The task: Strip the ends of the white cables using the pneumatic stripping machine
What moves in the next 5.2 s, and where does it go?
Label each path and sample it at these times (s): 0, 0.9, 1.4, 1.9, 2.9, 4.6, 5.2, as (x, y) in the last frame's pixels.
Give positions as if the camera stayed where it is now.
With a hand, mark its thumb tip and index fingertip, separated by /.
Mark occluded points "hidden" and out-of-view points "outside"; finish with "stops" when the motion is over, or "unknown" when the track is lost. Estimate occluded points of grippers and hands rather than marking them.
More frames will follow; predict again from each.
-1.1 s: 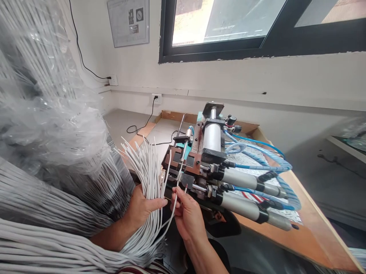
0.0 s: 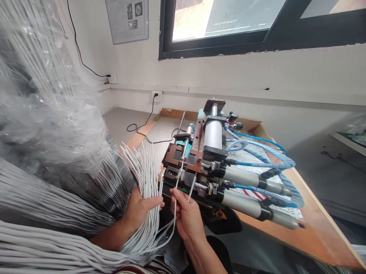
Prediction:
large bundle of white cables: (149, 187) (152, 174) (153, 168) (156, 169) hidden (156, 178) (152, 176)
small bunch of white cables: hidden (172, 188) (179, 182) (182, 187) (188, 193) (185, 190) (195, 192)
left hand: (163, 198)/(159, 194) (168, 185)/(163, 180) (167, 175)/(162, 169) (171, 180)/(168, 174) unknown
right hand: (174, 189)/(171, 191) (167, 198)/(164, 197) (178, 183)/(176, 184) (169, 193)/(166, 194) (174, 189)/(170, 190) (172, 186)/(168, 189) (178, 185)/(176, 186)

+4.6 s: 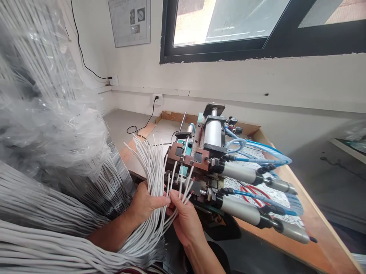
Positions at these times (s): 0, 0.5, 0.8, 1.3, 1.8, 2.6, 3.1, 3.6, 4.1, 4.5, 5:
large bundle of white cables: (156, 183) (152, 180) (152, 180) (152, 176) (153, 184) (150, 182) (153, 186) (149, 184) (155, 189) (146, 184) (145, 183)
small bunch of white cables: (185, 196) (195, 197) (183, 202) (198, 196) (190, 195) (197, 199) (190, 203) (193, 200) (190, 206) (199, 217) (197, 228)
left hand: (169, 201)/(164, 192) (167, 195)/(163, 187) (168, 193)/(163, 190) (165, 186)/(163, 180) (168, 201)/(163, 190) (165, 192)/(162, 189) (168, 200)/(164, 194) (162, 194)/(160, 193) (169, 206)/(169, 199) (159, 194)/(156, 191) (159, 194)/(157, 190)
right hand: (172, 191)/(168, 194) (179, 190)/(176, 191) (167, 199)/(164, 201) (179, 191)/(179, 196) (174, 190)/(168, 190) (178, 187)/(179, 191) (174, 194)/(171, 195) (176, 192)/(173, 196) (172, 198)/(169, 200) (179, 210)/(178, 204) (173, 221)/(171, 216)

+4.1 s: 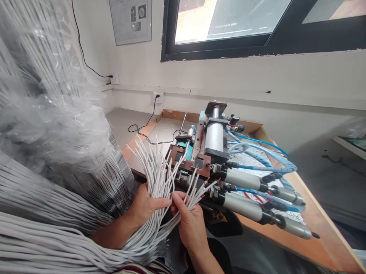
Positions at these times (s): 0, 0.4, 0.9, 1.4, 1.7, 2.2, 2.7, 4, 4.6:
large bundle of white cables: (158, 186) (149, 181) (147, 180) (146, 179) (148, 178) (155, 174) (156, 172) (156, 165) (157, 167)
small bunch of white cables: (192, 202) (202, 212) (199, 223) (197, 217) (170, 218) hidden hidden hidden hidden
small bunch of white cables: hidden hidden hidden hidden hidden hidden (173, 195) (183, 180) (182, 181)
left hand: (172, 202)/(171, 196) (162, 190)/(159, 187) (162, 190)/(159, 186) (160, 189)/(157, 186) (162, 188)/(159, 177) (168, 185)/(166, 177) (169, 183)/(165, 174) (170, 171)/(166, 169) (170, 173)/(168, 169)
right hand: (175, 194)/(172, 196) (182, 206)/(181, 200) (176, 216)/(174, 212) (176, 212)/(173, 209) (165, 226)/(165, 232) (161, 203)/(158, 199) (174, 198)/(168, 201) (182, 183)/(180, 186) (181, 184)/(179, 186)

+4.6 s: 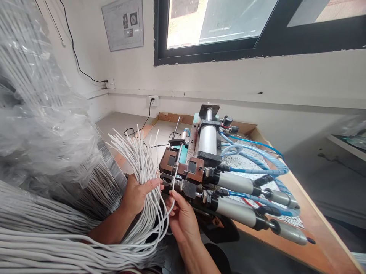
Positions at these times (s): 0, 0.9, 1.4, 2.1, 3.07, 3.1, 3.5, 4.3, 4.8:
large bundle of white cables: (146, 174) (147, 190) (148, 191) (145, 187) stops
small bunch of white cables: (173, 187) (185, 208) (185, 205) (188, 204) (190, 201) (190, 201) (183, 201) (186, 197) (190, 203)
left hand: (160, 180)/(158, 176) (160, 201)/(159, 199) (160, 203)/(158, 199) (158, 196)/(157, 189) (158, 195)/(157, 190) (158, 195)/(156, 190) (161, 198)/(158, 191) stops
right hand: (172, 190)/(170, 193) (171, 197)/(167, 197) (169, 194)/(166, 196) (171, 195)/(172, 199) (172, 193)/(171, 193) (172, 192)/(171, 193) (164, 196)/(161, 194) (169, 191)/(166, 192) (171, 195)/(171, 197)

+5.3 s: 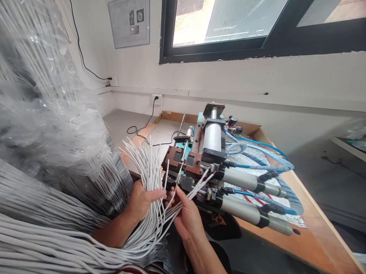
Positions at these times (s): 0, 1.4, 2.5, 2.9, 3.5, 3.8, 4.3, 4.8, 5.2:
small bunch of white cables: (193, 193) (196, 202) (194, 204) (199, 206) (204, 205) (205, 201) (200, 203) (193, 220) (196, 230)
left hand: (166, 192)/(163, 183) (167, 187)/(165, 184) (167, 197)/(165, 194) (163, 191)/(161, 188) (164, 192)/(161, 188) (165, 191)/(161, 186) (164, 193)/(161, 187) (162, 192)/(159, 187) (166, 192)/(165, 185)
right hand: (177, 186)/(172, 189) (176, 193)/(175, 197) (177, 195)/(175, 198) (179, 198)/(179, 202) (183, 198)/(181, 200) (185, 194)/(182, 196) (180, 196)/(176, 194) (175, 215)/(171, 212) (178, 231)/(173, 235)

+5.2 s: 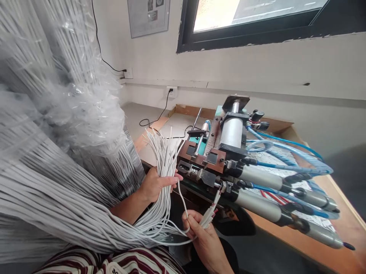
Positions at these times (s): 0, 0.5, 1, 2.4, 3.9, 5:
large bundle of white cables: (166, 167) (156, 161) (160, 161) (160, 171) (165, 166) (164, 169)
small bunch of white cables: (207, 218) (199, 218) (209, 190) hidden hidden hidden
white cable: hidden hidden hidden (192, 178) (208, 193) (209, 198)
left hand: (179, 179)/(178, 173) (170, 166)/(166, 164) (175, 169)/(172, 166) (175, 179)/(171, 174) (177, 176)/(174, 172) (177, 177)/(174, 176)
right hand: (188, 216)/(183, 220) (179, 212)/(176, 214) (192, 182)/(186, 184) (191, 181)/(188, 180) (188, 187)/(186, 188) (187, 192)/(184, 192)

